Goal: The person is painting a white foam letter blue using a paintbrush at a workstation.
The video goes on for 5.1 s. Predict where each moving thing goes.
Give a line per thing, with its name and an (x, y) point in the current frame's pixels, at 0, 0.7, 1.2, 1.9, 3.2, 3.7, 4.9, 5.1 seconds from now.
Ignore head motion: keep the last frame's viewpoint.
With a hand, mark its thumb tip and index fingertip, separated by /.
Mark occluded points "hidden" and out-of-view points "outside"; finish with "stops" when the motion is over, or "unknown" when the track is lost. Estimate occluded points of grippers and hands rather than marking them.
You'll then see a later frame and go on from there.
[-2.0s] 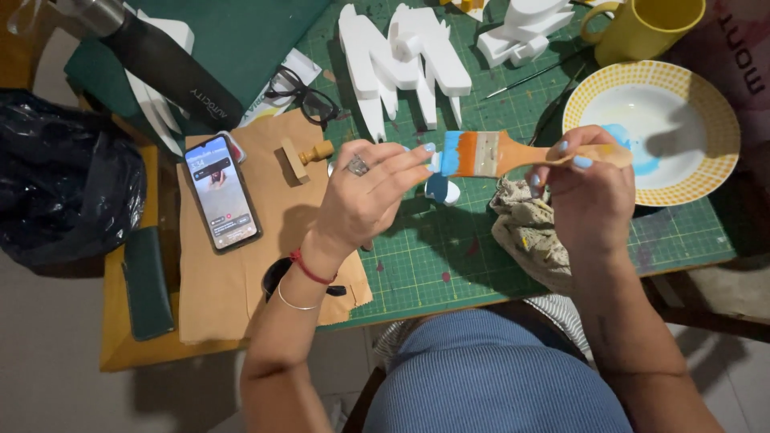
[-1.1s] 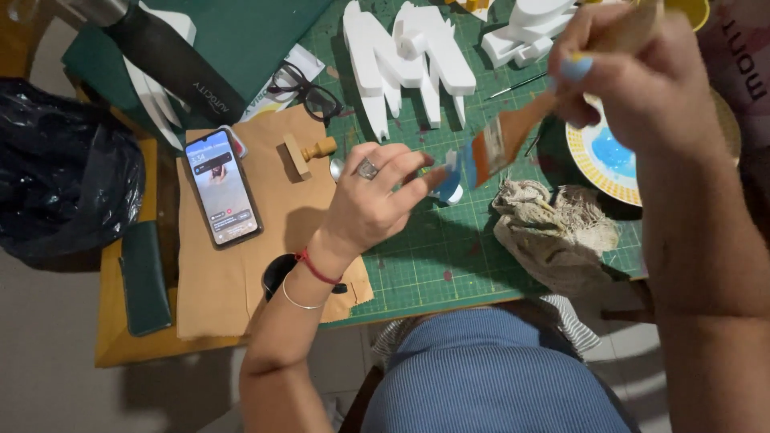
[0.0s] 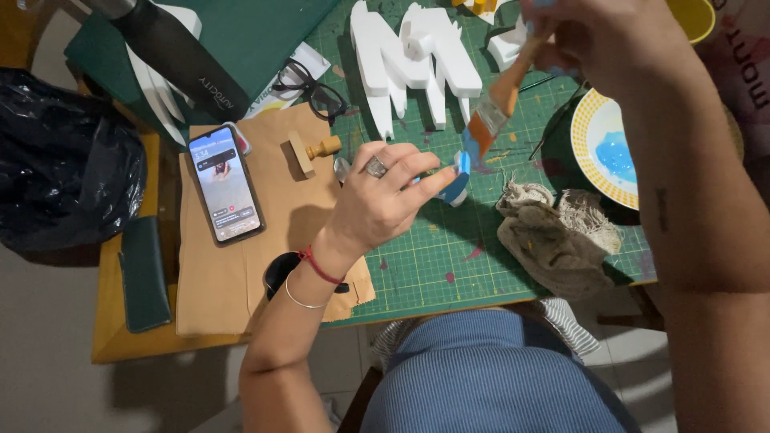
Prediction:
wide wooden-handled paintbrush: (511, 78) (513, 77) (569, 113) (526, 157) (555, 179) (561, 188) (537, 192) (508, 208)
left hand: (424, 171)/(449, 171) (426, 172)/(452, 171) (422, 169)/(449, 166) (413, 169)/(445, 164) (404, 171)/(439, 162) (395, 170)/(434, 144) (403, 176)/(442, 147) (408, 177)/(444, 147)
right hand: (535, 20)/(550, 25) (534, 27)/(529, 42) (633, 98)/(623, 101) (580, 162)/(551, 145) (605, 196)/(583, 177) (609, 214)/(590, 188) (569, 224)/(541, 197) (532, 252)/(513, 224)

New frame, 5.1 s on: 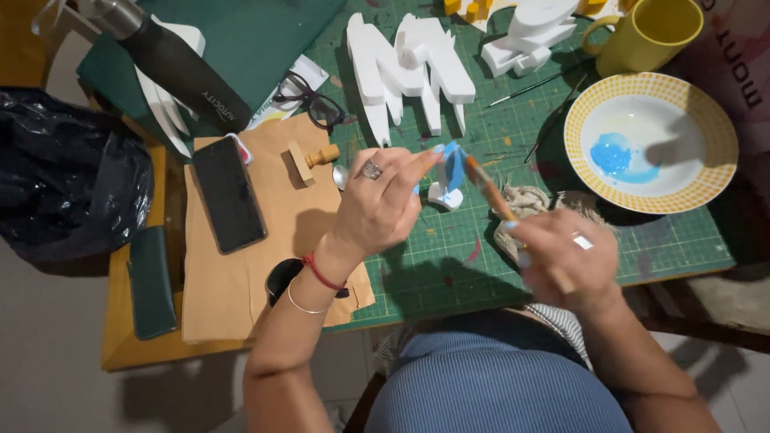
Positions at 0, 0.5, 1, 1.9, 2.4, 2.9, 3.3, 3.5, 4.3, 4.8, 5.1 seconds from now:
wide wooden-handled paintbrush: (503, 209) (498, 211) (490, 205) (495, 213) (479, 206) (520, 210) stops
left hand: (404, 182)/(437, 151) (400, 179)/(434, 144) (396, 178)/(428, 142) stops
right hand: (528, 253)/(509, 225) (514, 248)/(497, 225) (512, 240)/(494, 222) (514, 250)/(494, 230) (498, 241)/(479, 223) (537, 249)/(523, 218) (549, 241)/(533, 207) (551, 244)/(536, 209) stops

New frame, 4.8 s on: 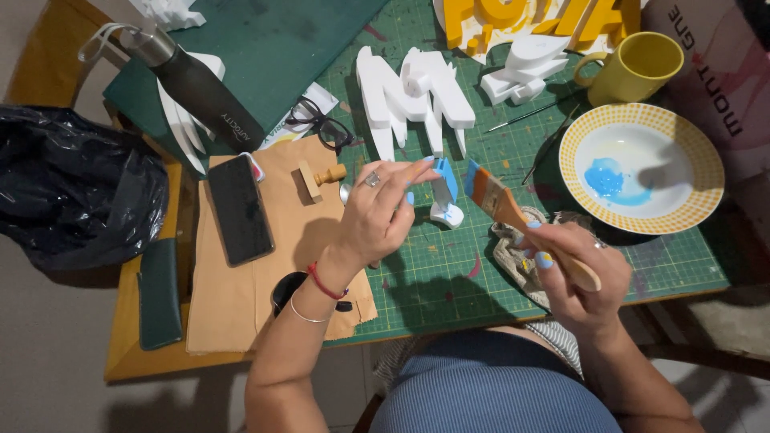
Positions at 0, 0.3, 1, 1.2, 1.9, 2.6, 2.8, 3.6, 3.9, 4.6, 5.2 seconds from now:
wide wooden-handled paintbrush: (522, 223) (522, 222) (520, 222) (518, 222) (523, 200) (522, 182) (513, 177) (513, 178) (513, 176) (505, 183) (537, 187)
right hand: (545, 256)/(533, 227) (545, 256)/(531, 229) (544, 255)/(529, 229) (544, 255)/(526, 228) (553, 230)/(542, 205) (555, 193)/(542, 181) (544, 192)/(533, 177) (545, 195)/(534, 176) (543, 193)/(532, 174) (531, 195)/(523, 179) (567, 199)/(558, 186)

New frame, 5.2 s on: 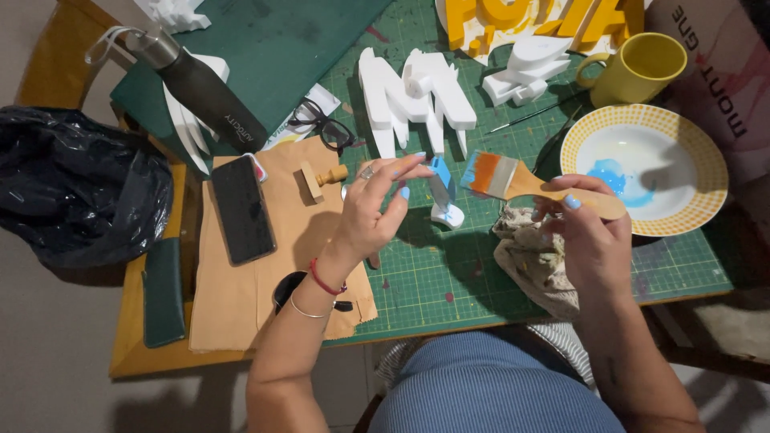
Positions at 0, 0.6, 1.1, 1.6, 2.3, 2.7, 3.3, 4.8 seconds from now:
wide wooden-handled paintbrush: (538, 186) (508, 192) (508, 200) (520, 199) (511, 200) (534, 174) (532, 130) (539, 140)
left hand: (400, 190)/(420, 158) (408, 189)/(423, 158) (415, 191)/(425, 158) (415, 191)/(424, 159) (411, 190)/(421, 155) (408, 192)/(420, 157) (411, 188)/(424, 152) (414, 174)/(421, 143)
right hand: (568, 199)/(558, 186) (526, 207)/(517, 189) (527, 217)/(516, 198) (538, 217)/(527, 196) (532, 214)/(537, 199) (564, 183)/(566, 173) (570, 124)/(562, 116) (590, 119)/(570, 117)

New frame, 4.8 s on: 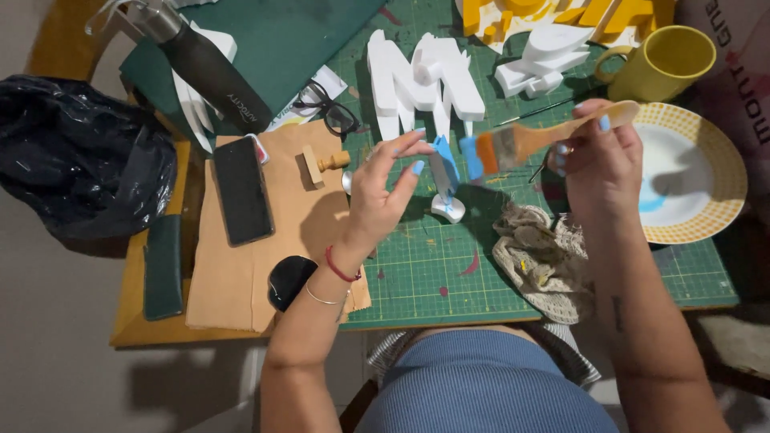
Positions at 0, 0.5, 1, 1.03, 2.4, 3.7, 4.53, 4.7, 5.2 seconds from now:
wide wooden-handled paintbrush: (544, 137) (534, 132) (528, 139) (529, 138) (526, 147) (519, 153) (520, 151) (514, 156) (526, 148)
left hand: (412, 167)/(420, 134) (418, 168)/(427, 137) (419, 169)/(427, 136) (419, 169)/(427, 137) (425, 173)/(434, 144) (422, 165)/(423, 137) (417, 161)/(423, 139) (413, 160)/(420, 136) (412, 158)/(414, 133)
right hand: (598, 118)/(579, 114) (588, 114)/(568, 107) (577, 119)/(559, 116) (582, 117)/(563, 113) (573, 133)/(553, 127) (565, 140)/(545, 132) (571, 136)/(553, 128) (558, 147)/(546, 137) (571, 142)/(560, 132)

